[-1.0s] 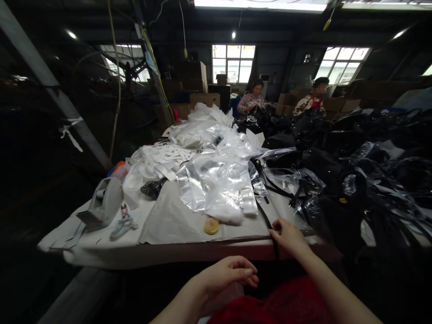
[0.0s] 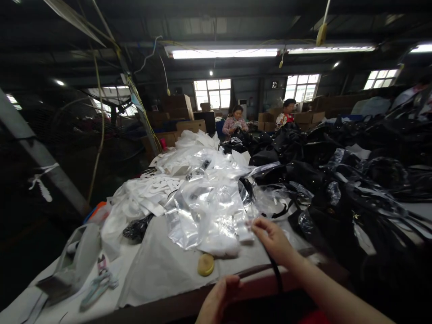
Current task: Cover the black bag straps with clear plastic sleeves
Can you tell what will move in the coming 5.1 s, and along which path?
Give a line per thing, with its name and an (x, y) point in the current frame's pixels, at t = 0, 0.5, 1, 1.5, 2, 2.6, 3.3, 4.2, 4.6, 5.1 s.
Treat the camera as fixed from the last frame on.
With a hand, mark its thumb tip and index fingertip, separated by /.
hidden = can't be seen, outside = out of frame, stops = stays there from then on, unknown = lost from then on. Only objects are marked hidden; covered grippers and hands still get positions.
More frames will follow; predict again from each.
clear plastic sleeve: (262, 205) (278, 280) (234, 310) (206, 282) (325, 313) (317, 314) (284, 281) (273, 321) outside (273, 307)
left hand: (225, 283)/(239, 284) (244, 280)/(275, 282) unknown
right hand: (253, 228)/(253, 234) outside outside outside (297, 315)/(289, 275) (298, 310)/outside (288, 297)/(279, 267) (251, 278)/(246, 267) (213, 277)/(208, 261) (272, 293)/(272, 296)

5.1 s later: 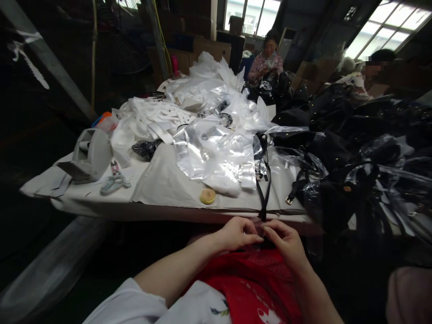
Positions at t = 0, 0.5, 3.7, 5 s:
clear plastic sleeve: (261, 237) (264, 240) (211, 256) (242, 235)
left hand: (266, 241)/(254, 241) (269, 250)/(255, 249) unknown
right hand: (264, 229)/(261, 230) (265, 236)/(270, 243) (312, 202)/(286, 199) (300, 165)/(299, 162)

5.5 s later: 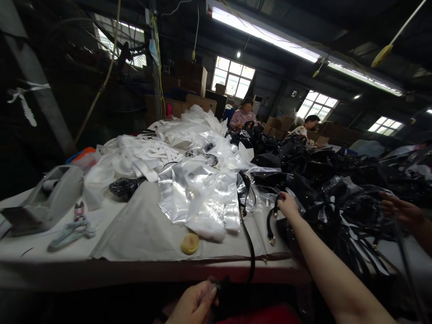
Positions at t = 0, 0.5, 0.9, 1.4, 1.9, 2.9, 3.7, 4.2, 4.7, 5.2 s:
clear plastic sleeve: (211, 288) (218, 270) (245, 275) (264, 294) (263, 284) (235, 286) (234, 297) (241, 303) (238, 292) (244, 283)
black strap with gold buckle and clasp: (272, 214) (253, 253) (267, 269) (281, 294) (279, 295) (257, 287) (259, 293) (256, 294) (258, 286) (260, 285)
left hand: (215, 286)/(214, 305) (224, 269)/(224, 283) (255, 270)/(250, 286) (276, 295)/(268, 312) (272, 282)/(266, 305) (243, 253)/(255, 268) (241, 263)/(258, 284) (253, 274)/(260, 287) (248, 261)/(259, 279) (251, 267)/(255, 281)
right hand: (274, 198)/(274, 195) (264, 237)/(257, 237) (278, 271)/(265, 257) (285, 279)/(283, 275) (282, 298)/(277, 285) (276, 304)/(263, 297) (270, 306)/(258, 296) (266, 304)/(255, 294) (272, 302)/(261, 290) (268, 297)/(258, 285)

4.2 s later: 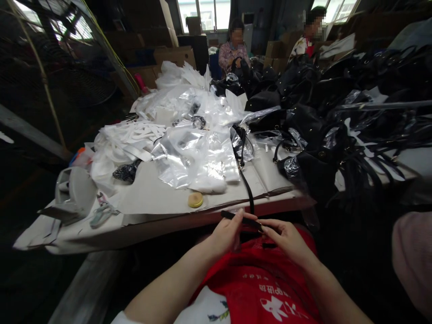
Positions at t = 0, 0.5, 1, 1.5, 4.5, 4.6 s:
clear plastic sleeve: (237, 231) (234, 225) (240, 218) (251, 220) hidden hidden
left hand: (243, 210)/(255, 217) (240, 202)/(254, 213) (242, 206)/(252, 214) (260, 227)/(265, 226) unknown
right hand: (261, 228)/(254, 223) (265, 226)/(257, 220) (264, 223)/(257, 217) (264, 224)/(255, 214) outside (422, 194)/(398, 180)

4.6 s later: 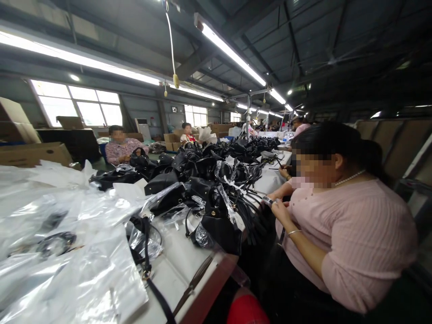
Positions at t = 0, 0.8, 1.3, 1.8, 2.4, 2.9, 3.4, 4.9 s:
right hand: (250, 225)/(242, 221) outside outside outside outside/(286, 320) (303, 323)/(291, 315) unknown

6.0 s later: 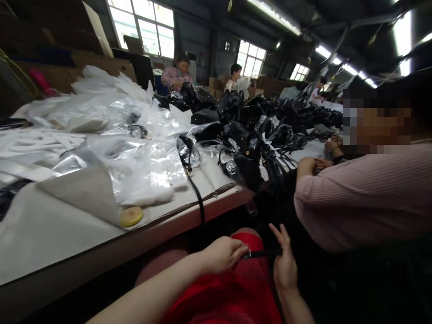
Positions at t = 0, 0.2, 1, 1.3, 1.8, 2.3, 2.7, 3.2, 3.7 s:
clear plastic sleeve: (246, 257) (259, 255) (243, 256) (255, 262) (232, 247) (210, 257) (215, 265) (223, 268) (219, 261)
black strap with gold buckle and clasp: (265, 254) (264, 252) (262, 245) (275, 238) (326, 169) (322, 169) (322, 183) (314, 185) (308, 172)
left hand: (251, 247)/(241, 262) (260, 247)/(251, 261) (250, 242)/(240, 259) (268, 240)/(260, 255) (301, 184)/(284, 210) (285, 235)/(277, 202) (288, 247)/(281, 208) (305, 220)/(290, 221) (287, 180)/(283, 205)
right hand: (286, 240)/(272, 227) (273, 238)/(258, 226) (278, 230)/(266, 220) (266, 233)/(252, 218) (313, 170)/(288, 151) (347, 124)/(300, 137) (289, 179)/(266, 157) (316, 157)/(289, 147) (339, 126)/(295, 125)

